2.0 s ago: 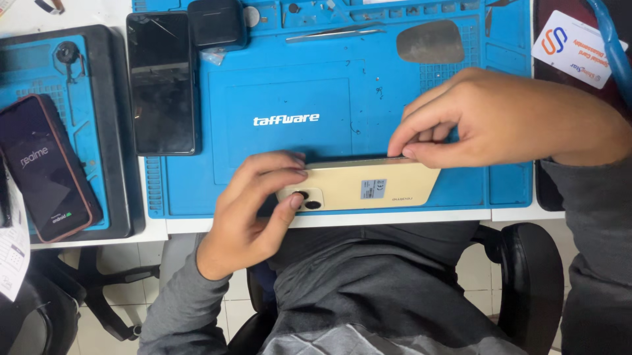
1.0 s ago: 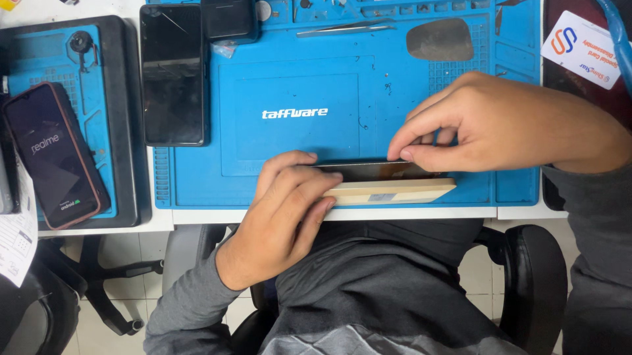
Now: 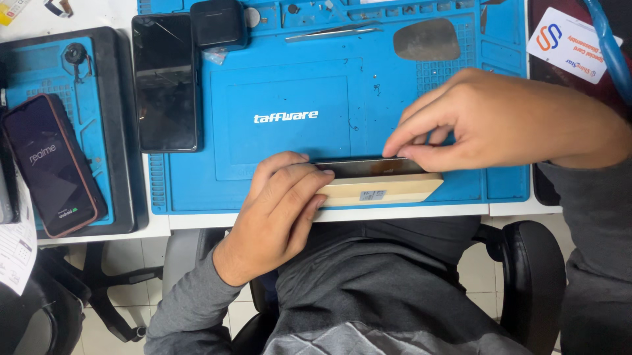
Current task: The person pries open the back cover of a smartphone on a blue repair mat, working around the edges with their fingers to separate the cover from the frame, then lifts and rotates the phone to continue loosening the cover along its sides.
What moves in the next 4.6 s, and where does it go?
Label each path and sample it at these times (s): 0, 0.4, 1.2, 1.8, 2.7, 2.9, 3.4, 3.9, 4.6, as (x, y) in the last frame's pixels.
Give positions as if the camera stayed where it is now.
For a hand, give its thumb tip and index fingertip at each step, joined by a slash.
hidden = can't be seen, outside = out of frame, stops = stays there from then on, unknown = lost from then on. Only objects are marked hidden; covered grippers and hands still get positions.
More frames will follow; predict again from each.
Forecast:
gold smartphone with partly separated back cover: (357, 182) (354, 183) (351, 184) (352, 181) (344, 181) (346, 180) (348, 180) (349, 175) (348, 174)
left hand: (323, 197)/(327, 174) (319, 197)/(323, 173) (316, 198)/(320, 174) (316, 194)/(320, 170) (303, 189)/(308, 168) (304, 189)/(310, 168) (307, 189)/(313, 169) (309, 185)/(313, 163) (308, 184)/(312, 163)
right hand: (412, 161)/(392, 157) (416, 162)/(385, 158) (405, 160)/(374, 141) (413, 158)/(379, 122) (406, 158)/(370, 124) (418, 160)/(380, 127) (424, 111)/(399, 111) (411, 121)/(418, 106) (407, 150)/(392, 145)

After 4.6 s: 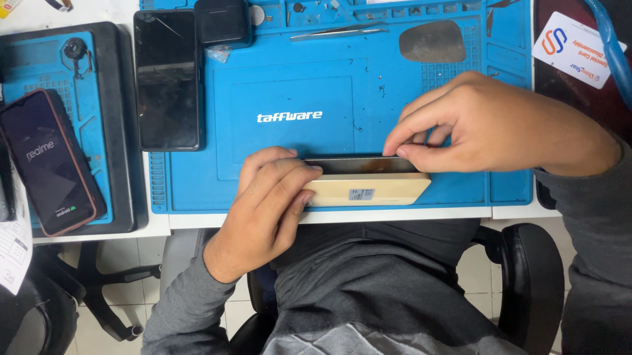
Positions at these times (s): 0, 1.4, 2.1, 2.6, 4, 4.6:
right hand: (408, 159)/(392, 154) (424, 149)/(399, 146) (419, 140)/(411, 142) (416, 146)/(401, 141) (415, 166)/(395, 160) (418, 149)/(398, 138)

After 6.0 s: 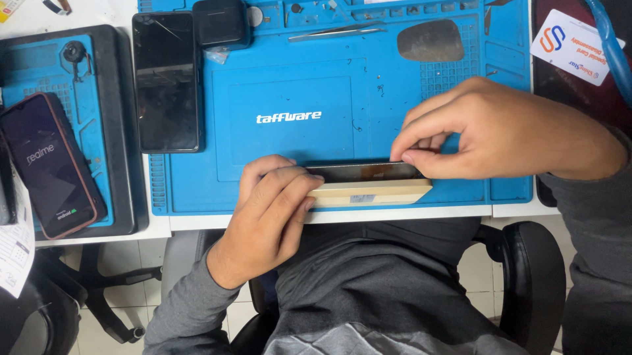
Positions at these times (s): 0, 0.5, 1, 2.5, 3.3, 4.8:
right hand: (411, 167)/(399, 161) (420, 167)/(401, 161) (421, 167)/(400, 160) (424, 164)/(398, 164) (428, 161)/(416, 158) (446, 151)/(451, 147)

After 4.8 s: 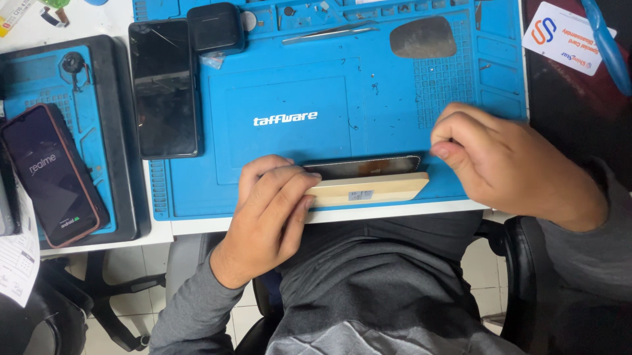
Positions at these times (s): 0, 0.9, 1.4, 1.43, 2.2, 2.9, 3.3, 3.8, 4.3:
gold smartphone with partly separated back cover: (347, 183) (348, 176) (348, 174) (349, 174) (349, 177) (346, 180) (341, 186) (320, 174) (329, 177)
left hand: (308, 196)/(313, 175) (309, 189)/(314, 167) (311, 188)/(317, 166) (312, 189)/(317, 167) (311, 192)/(316, 170) (307, 195)/(312, 176) (293, 193)/(294, 184) (270, 181)/(266, 164) (278, 181)/(275, 166)
right hand: (442, 151)/(447, 147) (436, 136)/(433, 125) (422, 153)/(418, 143) (422, 152)/(418, 143) (427, 148)/(436, 143) (442, 159)/(452, 157) (437, 159)/(434, 159) (405, 135)/(394, 143) (473, 115)/(461, 140)

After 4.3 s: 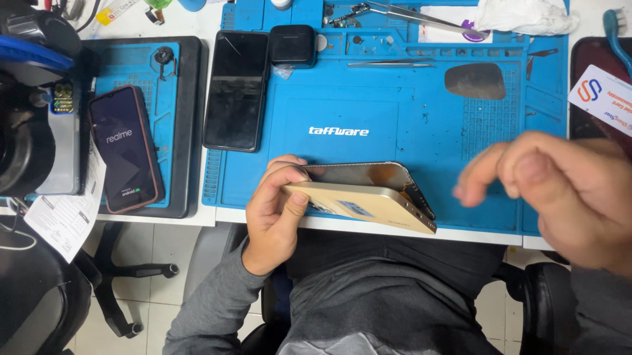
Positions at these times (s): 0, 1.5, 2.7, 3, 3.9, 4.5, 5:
gold smartphone with partly separated back cover: (357, 197) (368, 191) (406, 179) (412, 176) (420, 178) (421, 182) (411, 181)
left hand: (308, 193)/(307, 178) (313, 195)/(311, 179) (414, 219)/(364, 146) (425, 200)/(364, 151) (429, 197)/(370, 165) (428, 203)/(362, 169) (424, 205)/(353, 167)
right hand: (516, 161)/(498, 182) (486, 166)/(488, 170) (448, 227)/(385, 134) (474, 203)/(409, 118) (436, 148)/(451, 137) (507, 118)/(492, 133) (487, 140)/(481, 127)

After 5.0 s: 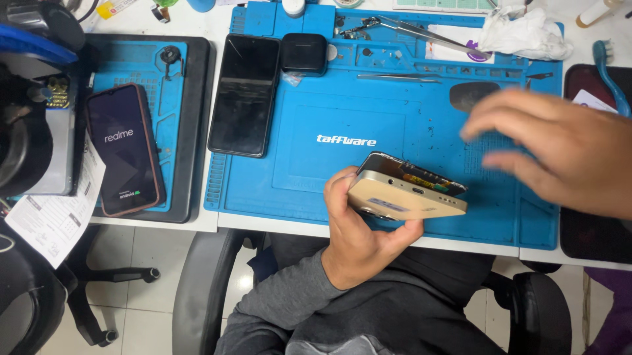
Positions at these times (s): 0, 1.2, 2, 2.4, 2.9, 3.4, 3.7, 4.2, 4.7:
gold smartphone with partly separated back cover: (405, 190) (407, 188) (411, 190) (406, 189) (402, 188) (395, 187) stops
right hand: (479, 154)/(473, 141) (437, 158)/(393, 145) (397, 156)/(389, 141) (427, 155)/(386, 142) (457, 163)/(385, 148) (448, 146)/(426, 121) (437, 169)/(432, 157) (455, 165)/(464, 158) (486, 174)/(464, 146)

